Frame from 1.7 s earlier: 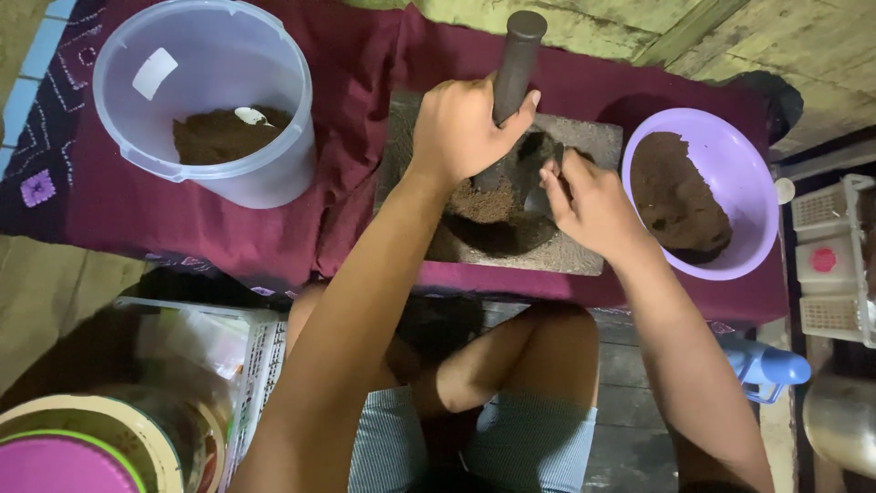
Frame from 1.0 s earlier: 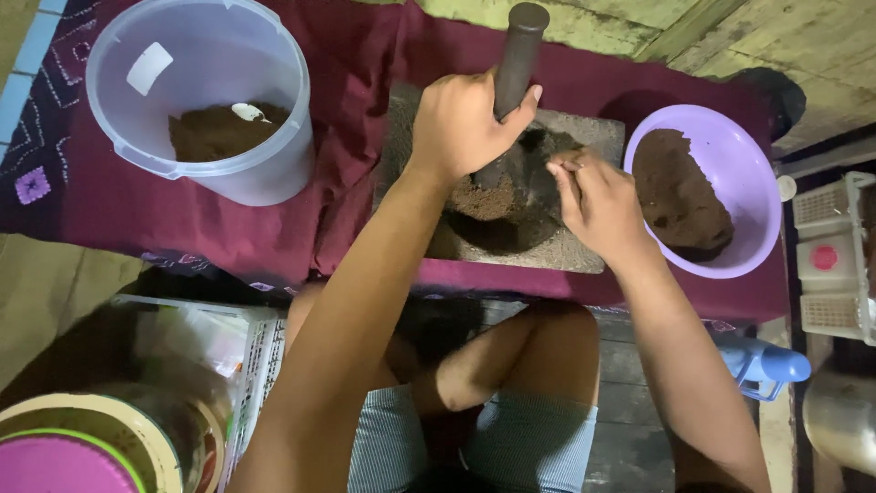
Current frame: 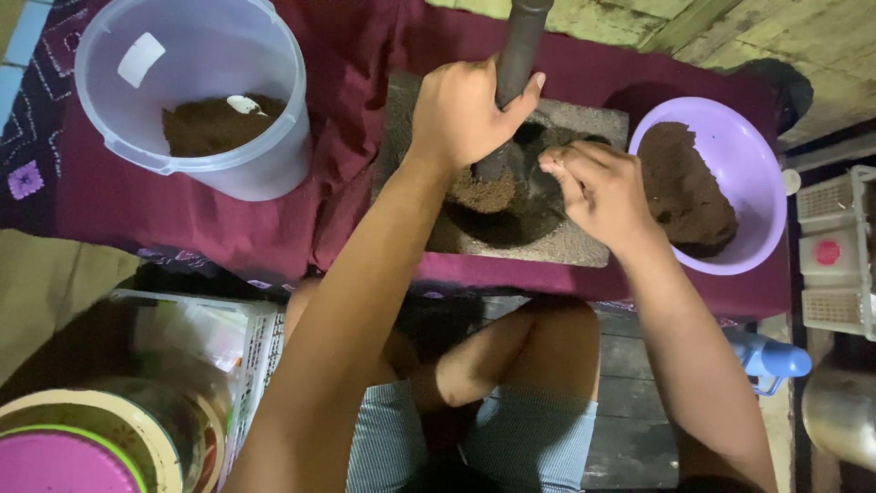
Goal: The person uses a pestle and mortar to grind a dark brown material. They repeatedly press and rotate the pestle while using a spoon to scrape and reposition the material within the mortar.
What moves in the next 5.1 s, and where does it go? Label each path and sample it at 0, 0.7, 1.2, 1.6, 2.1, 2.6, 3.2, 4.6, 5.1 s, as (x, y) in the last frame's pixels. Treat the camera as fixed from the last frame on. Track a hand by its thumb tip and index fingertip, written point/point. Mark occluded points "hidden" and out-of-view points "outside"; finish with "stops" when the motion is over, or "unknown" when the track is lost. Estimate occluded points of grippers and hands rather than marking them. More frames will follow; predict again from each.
metal spoon: (553, 175) (553, 172) (554, 171) (548, 163) (616, 142) (590, 195) hidden (606, 80) (568, 76)
right hand: (551, 160)/(544, 169) (545, 171)/(545, 171) (549, 165)/(545, 178) (555, 163)/(544, 168) (618, 148)/(607, 163) (640, 228)/(618, 234) (586, 195)/(589, 217) (630, 98)/(615, 87) (580, 85)/(588, 81)

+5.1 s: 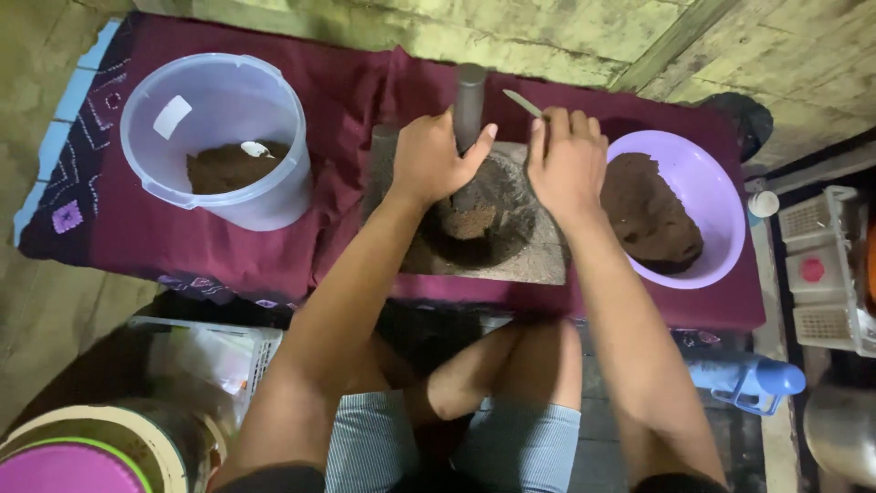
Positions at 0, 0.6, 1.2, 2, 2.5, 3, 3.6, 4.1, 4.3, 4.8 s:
dark cylindrical pestle: (467, 130) (472, 145) (493, 176) (498, 200) (487, 197) (495, 194) (508, 198) (505, 201) (503, 208) (487, 201)
left hand: (496, 135)/(462, 143) (508, 102)/(502, 144) (530, 137)/(513, 183) (535, 167)/(513, 209) (524, 154)/(514, 199) (531, 145)/(520, 201) (545, 159)/(519, 207) (537, 168)/(519, 210) (535, 176)/(527, 196) (525, 162)/(498, 213)
right hand: (536, 124)/(544, 120) (501, 152)/(537, 118) (509, 153)/(533, 118) (501, 155)/(535, 120) (496, 156)/(537, 121) (499, 149)/(537, 124) stops

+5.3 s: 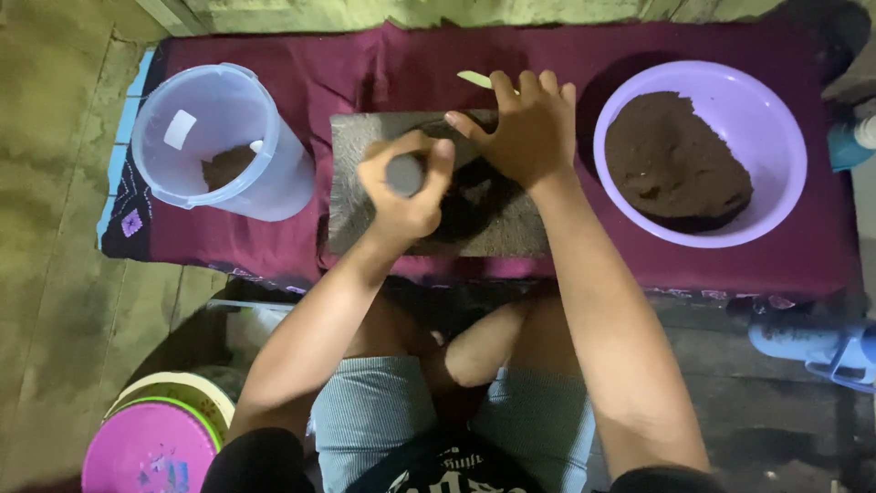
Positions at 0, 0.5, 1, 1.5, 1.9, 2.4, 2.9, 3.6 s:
dark cylindrical pestle: (411, 181) (426, 194) (408, 194) (408, 183) (368, 193) (395, 192) (415, 189) (403, 191)
left hand: (448, 139)/(437, 175) (459, 155)/(440, 195) (436, 158)/(422, 199) (438, 148)/(423, 187) (393, 149)/(387, 199) (427, 153)/(417, 199) (447, 151)/(429, 192) (434, 148)/(428, 190)

